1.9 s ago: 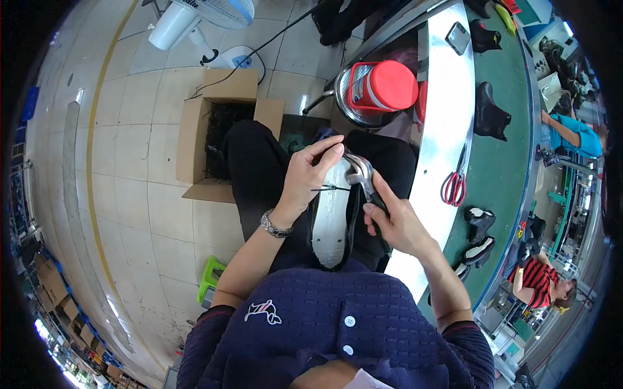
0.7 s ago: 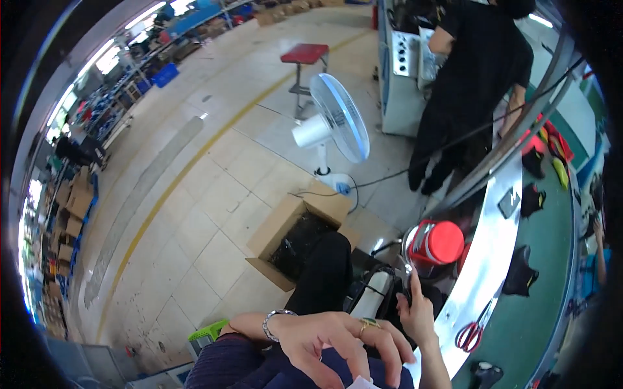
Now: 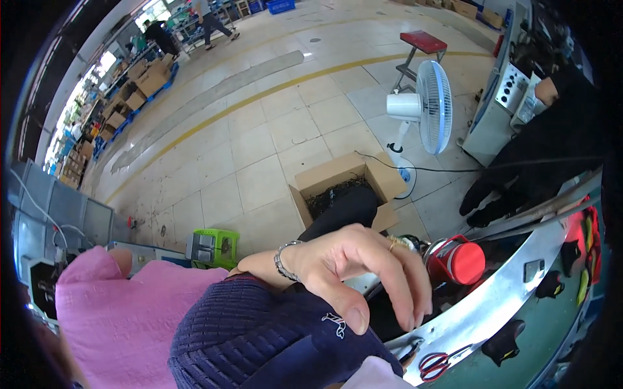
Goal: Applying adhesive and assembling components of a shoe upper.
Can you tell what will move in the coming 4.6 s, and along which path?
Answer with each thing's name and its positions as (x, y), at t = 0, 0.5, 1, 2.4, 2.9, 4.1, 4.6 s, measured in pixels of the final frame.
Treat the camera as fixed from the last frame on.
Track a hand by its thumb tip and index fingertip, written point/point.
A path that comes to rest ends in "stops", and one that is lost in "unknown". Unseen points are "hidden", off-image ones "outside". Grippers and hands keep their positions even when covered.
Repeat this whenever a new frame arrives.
black ankle boot with white insole: (365, 283) (365, 283) (365, 283) (365, 283) (403, 249) (418, 268) (421, 270)
green-handled lasting pliers: (409, 349) (392, 361) (392, 361) hidden hidden (434, 312) (470, 298)
red-handled scissors: (440, 363) (440, 363) (442, 352) hidden hidden (440, 335) (440, 335)
left hand: (355, 336)/(398, 331) (401, 256)/(411, 249) (381, 245)/(391, 230) (403, 182)/(403, 168) (408, 293)/(418, 281) (410, 290)/(448, 263) (411, 287)/(439, 275)
right hand: (408, 327)/(431, 318) (432, 351)/(443, 352) (438, 353)/(433, 354) (392, 223)/(388, 221) (407, 249)/(409, 238) (429, 307)/(445, 294) (456, 304)/(478, 291)

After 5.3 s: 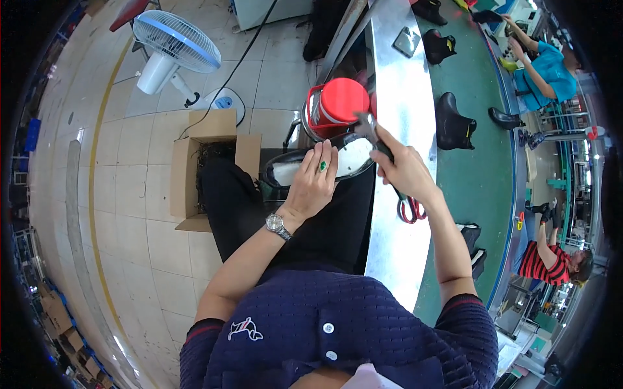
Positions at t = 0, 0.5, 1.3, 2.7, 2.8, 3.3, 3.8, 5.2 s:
black ankle boot with white insole: (320, 163) (320, 164) (320, 160) (331, 184) (311, 190) (294, 205) stops
green-handled lasting pliers: (382, 149) (357, 152) (330, 146) (354, 177) (355, 179) (288, 219) (294, 226) (279, 205)
left hand: (332, 180)/(335, 149) (334, 174)/(333, 151) (315, 176)/(315, 152) (323, 211)/(292, 163) (310, 218)/(286, 186) (270, 221)/(263, 212) (261, 196)/(279, 181) (281, 227)/(272, 176)
right hand: (375, 154)/(379, 126) (360, 162)/(360, 130) (340, 168)/(335, 129) (365, 165)/(360, 139) (357, 194)/(352, 174) (308, 234)/(282, 205) (308, 240)/(283, 215) (292, 221)/(267, 191)

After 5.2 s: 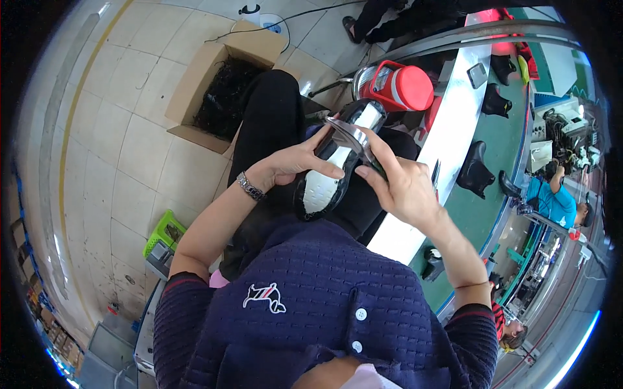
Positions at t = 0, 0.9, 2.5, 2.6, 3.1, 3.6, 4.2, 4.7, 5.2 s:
black ankle boot with white insole: (339, 159) (344, 160) (342, 157) (343, 154) (339, 154) (336, 160) (347, 156) (367, 170) (350, 196)
green-handled lasting pliers: (362, 151) (361, 198) (309, 229) (321, 206) (324, 206) (354, 151) (433, 165) (404, 221) (418, 226)
left hand: (343, 174)/(337, 118) (337, 178)/(333, 134) (322, 224)/(327, 203) (320, 225)/(326, 201) (317, 229)/(323, 205) (334, 182)/(325, 146) (356, 190)/(344, 126) (344, 205)/(366, 137) (340, 214)/(356, 158)
right hand: (363, 173)/(361, 131) (368, 216)/(352, 174) (345, 223)/(306, 198) (348, 222)/(309, 199) (346, 225)/(315, 202) (360, 171)/(346, 133) (416, 174)/(431, 154) (396, 227)/(408, 215) (385, 217)/(393, 199)

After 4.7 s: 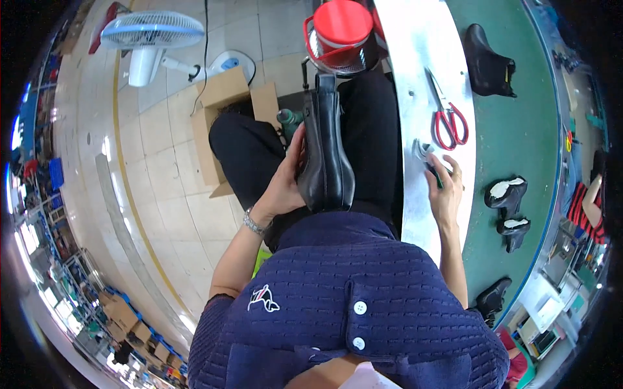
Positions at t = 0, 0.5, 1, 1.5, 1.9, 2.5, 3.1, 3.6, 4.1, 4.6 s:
black ankle boot with white insole: (325, 151) (331, 182) (340, 171) (312, 174) (319, 185) (314, 175) (316, 179) (311, 165) (313, 165) (314, 154)
green-handled lasting pliers: (430, 163) (436, 167) (431, 181) (349, 208) (350, 205) (334, 195) (345, 199) (339, 187) (418, 168) (421, 177)
left hand: (327, 196)/(299, 123) (325, 208)/(322, 140) (355, 165)/(333, 144) (312, 154)/(309, 154) (320, 161)/(316, 161) (306, 148)/(307, 156) (306, 148)/(306, 162) (298, 135)/(299, 153) (292, 138)/(301, 150) (291, 139)/(306, 125)
right hand: (427, 174)/(433, 153) (387, 180)/(386, 154) (426, 171)/(429, 163) (337, 196)/(340, 197) (338, 210)/(348, 197) (330, 203)/(343, 187) (328, 198)/(342, 194) (330, 195)/(344, 181) (423, 180)/(425, 158) (326, 206)/(326, 154)

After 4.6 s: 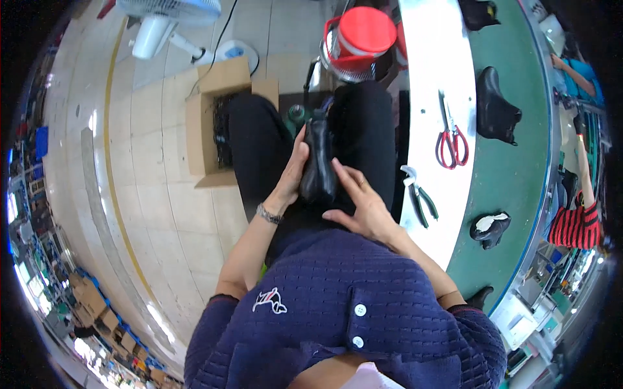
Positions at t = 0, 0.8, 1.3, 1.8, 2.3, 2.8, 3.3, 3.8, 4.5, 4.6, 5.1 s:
black ankle boot with white insole: (318, 160) (512, 189) (502, 188) stops
green-handled lasting pliers: (417, 194) (417, 194) (417, 194) (417, 194) (417, 194) (415, 182) (334, 127) (342, 121) (317, 90) (306, 84) (419, 148)
black ankle boot with white insole: (495, 109) (495, 109) (493, 113) (441, 168) (301, 135) (297, 152) (316, 152) (322, 153) (320, 149) (313, 150) (312, 148)
left hand: (299, 143)/(312, 130) (380, 117)/(388, 119) (363, 133)/(375, 133) (401, 208)/(428, 129) (311, 192)/(287, 123) (302, 135)/(295, 121) (295, 108)/(290, 85) (292, 87)/(297, 79) (298, 102)/(295, 81) (301, 106)/(294, 80) (299, 111)/(297, 78)
right hand: (329, 215)/(335, 163) (508, 208)/(515, 205) (501, 130)/(505, 136) (494, 122)/(490, 123) (418, 186)/(433, 160) (407, 200)/(412, 189) (339, 141)/(333, 109) (351, 135)/(337, 102) (341, 110)/(319, 73) (333, 107)/(306, 64) (413, 166)/(425, 138)

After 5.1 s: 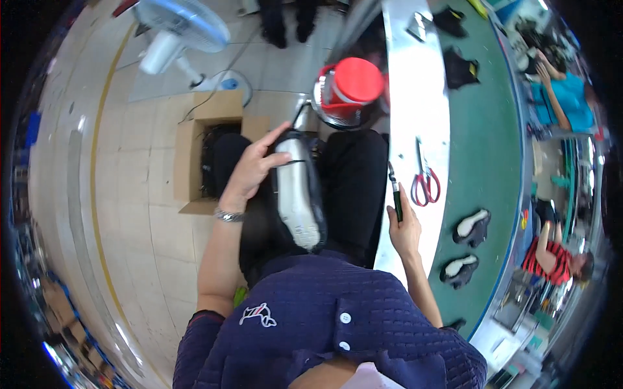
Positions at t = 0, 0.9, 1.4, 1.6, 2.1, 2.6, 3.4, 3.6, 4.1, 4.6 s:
green-handled lasting pliers: (395, 194) (396, 213) (396, 213) (396, 213) (396, 213) (404, 204) (396, 156) (394, 158) (403, 123) (398, 123)
red-handled scissors: (423, 178) (367, 215) (315, 221) (363, 216) (424, 183) (428, 173) stops
black ankle boot with white insole: (298, 191) (290, 193) (294, 192) (293, 192) (293, 192) (324, 165) (327, 143) (331, 146) (322, 145) (326, 144)
thin black strap: (294, 161) (286, 162) (285, 163) (273, 161) (151, 151) hidden hidden hidden hidden hidden
left hand: (290, 157)/(289, 124) (291, 166)/(284, 155) (279, 163)/(278, 162) (268, 155)/(268, 154) (153, 158)/(144, 151) (344, 169)/(342, 138) (338, 166)/(341, 115) (337, 170)/(344, 128) (334, 164)/(340, 132) (337, 160)/(341, 129)
right hand: (389, 209)/(401, 184) (392, 240)/(356, 223) (317, 227)/(322, 248) (355, 225)/(357, 237) (424, 190)/(434, 182) (395, 218)/(408, 203) (369, 166)/(369, 134) (368, 178)/(373, 145) (380, 148)/(384, 116) (380, 140)/(386, 112)

